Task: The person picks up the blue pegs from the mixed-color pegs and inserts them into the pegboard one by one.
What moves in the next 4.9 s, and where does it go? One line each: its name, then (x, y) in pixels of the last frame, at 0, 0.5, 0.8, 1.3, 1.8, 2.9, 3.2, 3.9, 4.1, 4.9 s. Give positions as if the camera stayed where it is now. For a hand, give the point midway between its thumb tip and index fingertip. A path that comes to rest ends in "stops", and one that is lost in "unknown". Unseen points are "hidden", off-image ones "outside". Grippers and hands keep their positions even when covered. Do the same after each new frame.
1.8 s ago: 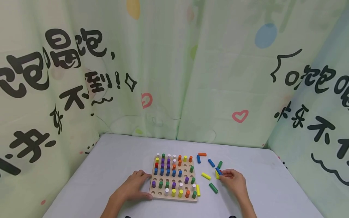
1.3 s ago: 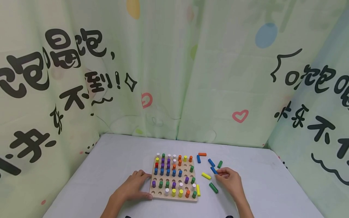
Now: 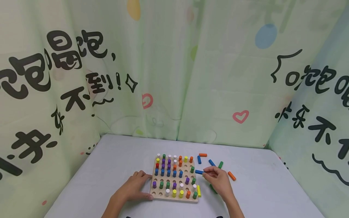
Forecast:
blue wooden peg: (200, 173) (194, 173) (191, 174) (188, 175) stops
right hand: (207, 171) (202, 170) (199, 170) (195, 171) (194, 170) (205, 167) (206, 166) (205, 163) stops

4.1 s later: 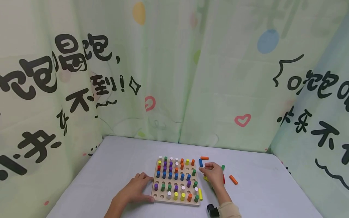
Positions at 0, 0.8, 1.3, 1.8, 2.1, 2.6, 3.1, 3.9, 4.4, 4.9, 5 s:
blue wooden peg: (201, 163) (201, 163) (201, 163) (201, 162) (201, 162) (201, 163) (203, 163) (205, 165) (204, 168) (200, 174) (200, 176)

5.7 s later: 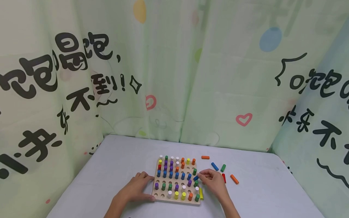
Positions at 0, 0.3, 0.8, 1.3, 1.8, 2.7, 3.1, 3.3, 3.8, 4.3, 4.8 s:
right hand: (203, 172) (202, 172) (202, 172) (208, 173) (215, 173) (221, 170) stops

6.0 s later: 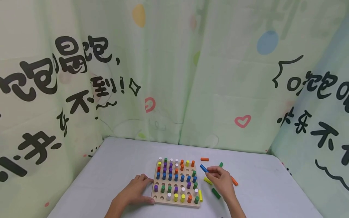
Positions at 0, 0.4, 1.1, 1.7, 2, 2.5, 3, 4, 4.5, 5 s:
blue wooden peg: (204, 169) (197, 168) (186, 171) (175, 173) (171, 176) (166, 177) (162, 180) (158, 182) stops
right hand: (211, 170) (204, 169) (193, 171) (182, 174) (179, 176) (174, 177) (170, 178) (164, 177) (164, 177) (169, 181)

